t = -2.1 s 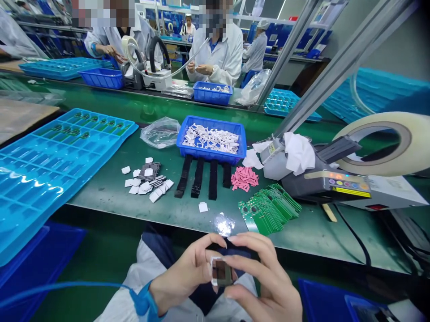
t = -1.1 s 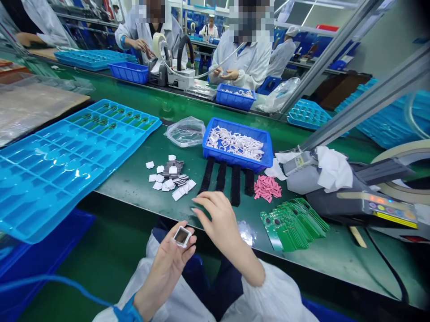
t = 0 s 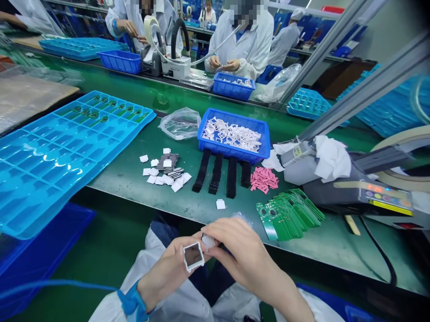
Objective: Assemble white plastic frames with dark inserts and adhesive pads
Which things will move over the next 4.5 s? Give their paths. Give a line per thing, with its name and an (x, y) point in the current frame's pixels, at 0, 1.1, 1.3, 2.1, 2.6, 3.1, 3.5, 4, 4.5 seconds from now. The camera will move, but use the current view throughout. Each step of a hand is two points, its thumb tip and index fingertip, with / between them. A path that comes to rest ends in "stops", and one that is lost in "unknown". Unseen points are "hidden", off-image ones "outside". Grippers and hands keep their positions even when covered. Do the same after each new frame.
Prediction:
white plastic frame with dark insert: (193, 257) (218, 280) (219, 284) (214, 266) (298, 293) outside outside outside (330, 317)
white square pad: (208, 241) (231, 260) (232, 263) (232, 254) (334, 317) outside outside outside outside
left hand: (186, 247)/(203, 248) (212, 271)/(228, 275) (211, 273)/(227, 276) (206, 251)/(225, 262) (299, 291)/(303, 293) outside outside outside (333, 314)/(335, 311)
right hand: (211, 246)/(202, 234) (235, 264)/(229, 251) (237, 269)/(232, 258) (251, 242)/(249, 247) outside/(314, 296) outside outside outside outside/(339, 317)

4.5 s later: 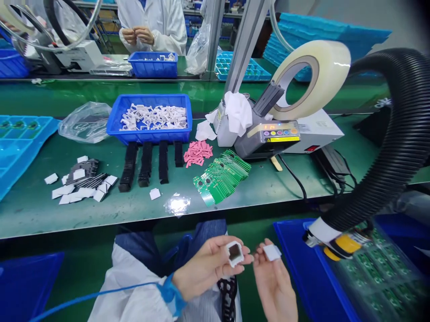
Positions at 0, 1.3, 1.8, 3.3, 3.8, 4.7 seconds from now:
white plastic frame with dark insert: (234, 253) (151, 260) (155, 259) (150, 237) (145, 244) (136, 255)
white square pad: (272, 252) (193, 273) (167, 258) (152, 236) (146, 242) (136, 252)
left hand: (233, 250)/(243, 245) (142, 276)/(153, 241) (151, 270)/(158, 241) (145, 246)/(155, 228) (135, 247)/(149, 228) (125, 253)/(146, 236)
right hand: (277, 256)/(269, 242) (195, 294)/(194, 265) (167, 272)/(168, 264) (151, 269)/(154, 242) (182, 164)/(185, 166) (155, 240)/(154, 247)

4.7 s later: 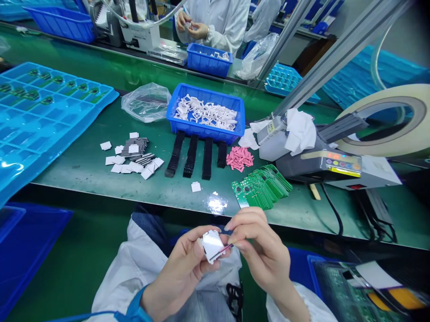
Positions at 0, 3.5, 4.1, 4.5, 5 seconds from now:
white plastic frame with dark insert: (212, 247) (220, 232) (224, 237) (226, 238) (224, 235)
clear protective film: hidden (262, 252) (265, 245) (254, 244) hidden
left hand: (206, 242)/(216, 231) (211, 225)/(218, 223) (215, 231)/(226, 229) (220, 230)/(228, 229) (218, 228)/(230, 229)
right hand: (238, 239)/(230, 245) (266, 249)/(267, 250) (273, 244)/(270, 243) (256, 245)/(254, 250) (230, 238)/(230, 245)

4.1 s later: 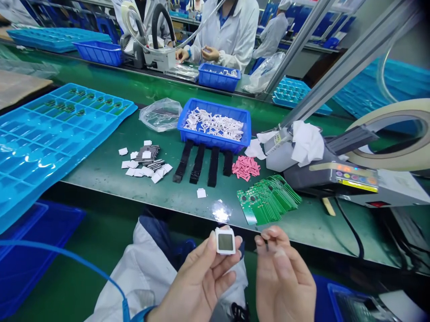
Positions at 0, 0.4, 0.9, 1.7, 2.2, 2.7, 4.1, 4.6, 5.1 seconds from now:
white plastic frame with dark insert: (225, 241) (227, 242) (226, 240) (225, 241) (229, 250) (237, 279) (227, 267) (226, 270) (219, 266)
clear protective film: (265, 251) (254, 251) hidden hidden hidden hidden hidden hidden hidden
left hand: (217, 235)/(227, 233) (222, 235)/(230, 234) (220, 233)/(231, 234) (221, 234)/(230, 233) (226, 244)/(236, 244) (229, 265)/(240, 233) (238, 263)/(238, 251) (234, 268)/(240, 246) (226, 271)/(237, 249)
right hand: (273, 251)/(271, 250) (256, 251)/(255, 257) (231, 244)/(231, 250) (229, 243)/(229, 249) (227, 248)/(228, 230) (238, 277)/(230, 273) (227, 232)/(220, 230) (231, 228)/(226, 226) (229, 226)/(221, 225)

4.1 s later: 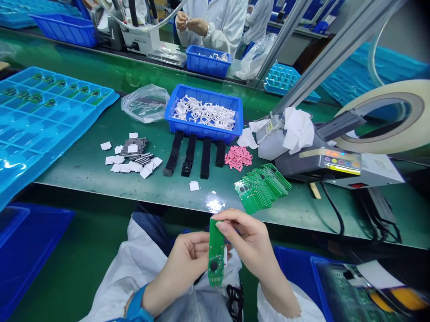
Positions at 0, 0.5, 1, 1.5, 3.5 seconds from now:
white plastic frame with dark insert: (222, 257) (221, 260) (214, 257) (216, 254) (175, 70)
green circuit board: (216, 251) (221, 247) (219, 249) (220, 246) (167, 72)
left hand: (232, 254)/(232, 240) (228, 260)/(234, 236) (220, 264)/(231, 239) (220, 255)/(228, 244) (168, 52)/(167, 53)
right hand: (221, 224)/(214, 223) (225, 220)/(219, 218) (222, 218)/(215, 218) (224, 217)/(218, 216) (224, 185)/(217, 190)

